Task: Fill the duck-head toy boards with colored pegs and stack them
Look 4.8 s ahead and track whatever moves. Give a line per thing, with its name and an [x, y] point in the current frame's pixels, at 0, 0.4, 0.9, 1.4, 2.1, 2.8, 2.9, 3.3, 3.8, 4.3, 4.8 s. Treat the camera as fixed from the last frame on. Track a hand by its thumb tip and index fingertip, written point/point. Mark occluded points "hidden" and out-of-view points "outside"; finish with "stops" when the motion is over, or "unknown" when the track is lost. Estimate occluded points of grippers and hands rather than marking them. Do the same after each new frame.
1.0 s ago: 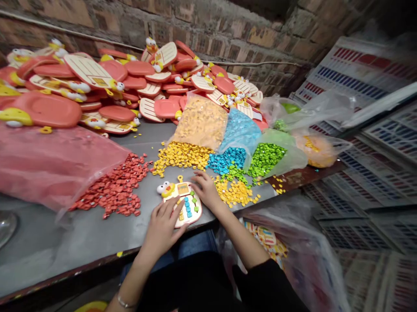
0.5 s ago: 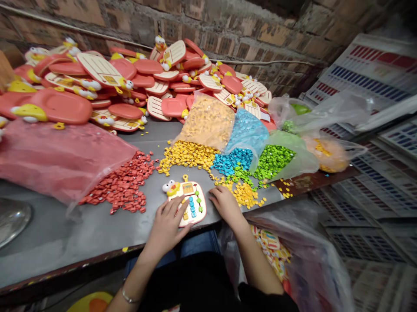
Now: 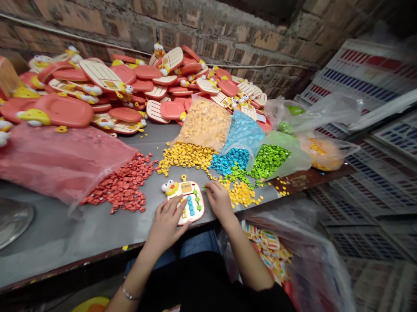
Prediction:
small green peg: [205, 188] [196, 195] [196, 198] [197, 202] stops
right hand: [207, 189]/[202, 188] [195, 185]/[193, 188] [195, 191]/[190, 190] [209, 210]/[201, 198] [264, 195]/[262, 196] [199, 185]/[197, 186] [196, 185]/[194, 186] [195, 185]/[194, 188] [196, 188]/[193, 182] [193, 188]/[192, 183] [187, 183]/[188, 182]

